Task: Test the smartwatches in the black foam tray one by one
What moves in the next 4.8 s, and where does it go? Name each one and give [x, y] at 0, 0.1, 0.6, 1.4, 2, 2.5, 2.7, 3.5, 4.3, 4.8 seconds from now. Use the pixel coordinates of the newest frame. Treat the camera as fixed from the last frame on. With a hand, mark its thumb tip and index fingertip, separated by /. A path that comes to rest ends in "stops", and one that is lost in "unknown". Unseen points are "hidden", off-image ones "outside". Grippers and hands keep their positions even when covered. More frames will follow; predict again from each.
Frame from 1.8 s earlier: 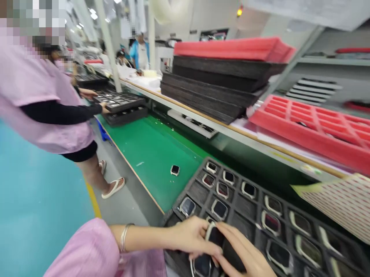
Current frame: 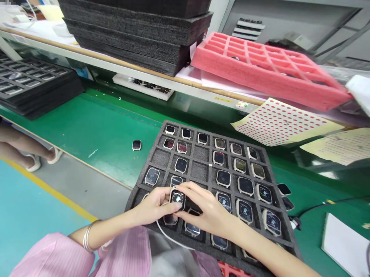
black charging dock with white cable: hidden hidden [175, 192] [164, 190] hidden hidden hidden hidden [148, 195] [145, 189]
silver smartwatch: [177, 199] [177, 199] [197, 191] stops
silver smartwatch: [177, 181] [177, 181] [177, 181] [180, 181] [166, 194] [166, 198] [166, 199] [165, 200] [174, 185] [171, 188]
silver smartwatch: [152, 176] [152, 176] [152, 176] [152, 176] [152, 176] [152, 176] [152, 176] [152, 176] [152, 176] [159, 167]
left hand: [184, 204]/[186, 199] [184, 204]/[185, 201] [184, 213]/[184, 193] [171, 205]/[171, 194] [170, 199]/[172, 194] [170, 202]/[171, 200] [171, 204]/[170, 201] [170, 205]/[171, 203] [154, 207]/[158, 194] [150, 201]/[153, 191]
right hand: [180, 209]/[175, 188] [178, 211]/[175, 189] [196, 200]/[191, 182] [178, 190]/[173, 173] [165, 203]/[159, 186] [165, 209]/[160, 190] [165, 210]/[160, 190] [165, 210]/[160, 190] [165, 188]/[161, 175] [156, 172]/[163, 167]

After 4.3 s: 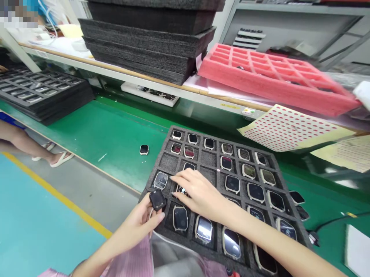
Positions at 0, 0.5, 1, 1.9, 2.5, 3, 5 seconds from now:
black charging dock with white cable: [157, 200] [154, 194] hidden hidden hidden [139, 210] hidden
silver smartwatch: [161, 180] [167, 172] [159, 199] [159, 202] [161, 201] [159, 181] [159, 181]
left hand: [164, 212]/[167, 200] [160, 206]/[162, 196] [167, 206]/[167, 201] [167, 205]/[166, 205] [167, 211]/[165, 202] [140, 216]/[145, 218] [166, 210]/[171, 193]
right hand: [174, 193]/[170, 181] [165, 178]/[172, 172] [162, 209]/[156, 194] [161, 213]/[156, 195] [164, 208]/[160, 192] [152, 207]/[155, 200] unknown

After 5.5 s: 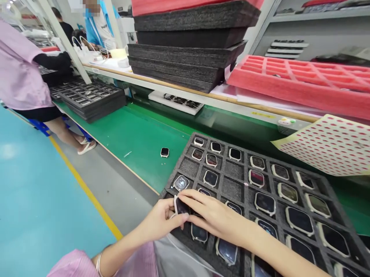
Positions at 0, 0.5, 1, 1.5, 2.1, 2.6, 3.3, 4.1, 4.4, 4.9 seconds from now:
black charging dock with white cable: hidden hidden hidden hidden [172, 267] [175, 219] hidden hidden hidden hidden
silver smartwatch: [181, 206] [180, 211] [178, 214] [176, 218] [171, 205] [168, 211] stops
left hand: [191, 214]/[188, 214] [187, 214]/[181, 220] [183, 218]/[181, 221] [180, 221]/[181, 223] outside [181, 241]/[183, 229] [203, 234]/[203, 232] [204, 238]/[200, 240] [203, 238]/[202, 237] [204, 240]/[204, 240]
right hand: [188, 215]/[177, 200] [183, 223]/[175, 200] [178, 229]/[174, 202] [175, 231]/[173, 206] [166, 220]/[170, 198] [201, 237]/[197, 225] [201, 242]/[190, 218] [197, 248]/[191, 220] [196, 250]/[191, 220] [197, 249]/[193, 224]

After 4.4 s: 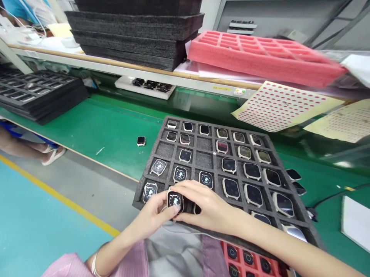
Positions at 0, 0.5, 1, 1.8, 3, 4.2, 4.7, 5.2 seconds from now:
silver smartwatch: hidden hidden hidden hidden [206, 208] [198, 211] stops
left hand: [181, 204]/[181, 204] [182, 206]/[182, 206] [179, 207]/[179, 208] [179, 213]/[180, 203] [209, 223]/[207, 207] [205, 215]/[208, 211] stops
right hand: [176, 216]/[169, 193] [176, 215]/[171, 196] [173, 219]/[169, 195] [177, 217]/[170, 195] [216, 217]/[202, 196] [204, 223]/[194, 198] [203, 224]/[194, 200] [204, 224]/[194, 201]

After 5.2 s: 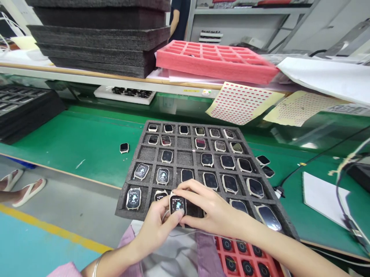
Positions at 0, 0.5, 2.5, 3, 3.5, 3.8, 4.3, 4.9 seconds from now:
silver smartwatch: [178, 206] [178, 207] hidden hidden [196, 197] [201, 206] [197, 203] [196, 208]

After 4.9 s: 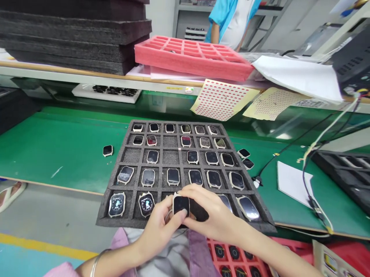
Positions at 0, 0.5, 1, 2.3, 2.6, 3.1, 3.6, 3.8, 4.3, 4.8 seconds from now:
black charging dock with white cable: hidden hidden [179, 203] hidden hidden hidden hidden hidden hidden [205, 220]
silver smartwatch: [181, 205] [181, 208] [198, 202] [173, 207] stops
silver smartwatch: hidden hidden hidden [205, 210] [202, 214] [202, 217] [203, 220] [204, 221] [204, 220] [233, 216]
left hand: [186, 209]/[190, 205] [184, 211]/[189, 205] [187, 213]/[189, 200] [214, 221]/[215, 204] [209, 219]/[212, 213] [209, 221]/[211, 217] [211, 224]/[213, 222] [211, 225]/[213, 225] [211, 226]/[215, 221] [219, 239]/[213, 212]
right hand: [184, 213]/[177, 198] [182, 220]/[178, 197] [197, 216]/[193, 193] [211, 217]/[200, 205] [201, 225]/[196, 200] [200, 228]/[194, 200] [202, 238]/[197, 203] [202, 239]/[198, 203] [204, 235]/[199, 206] [245, 230]/[232, 204]

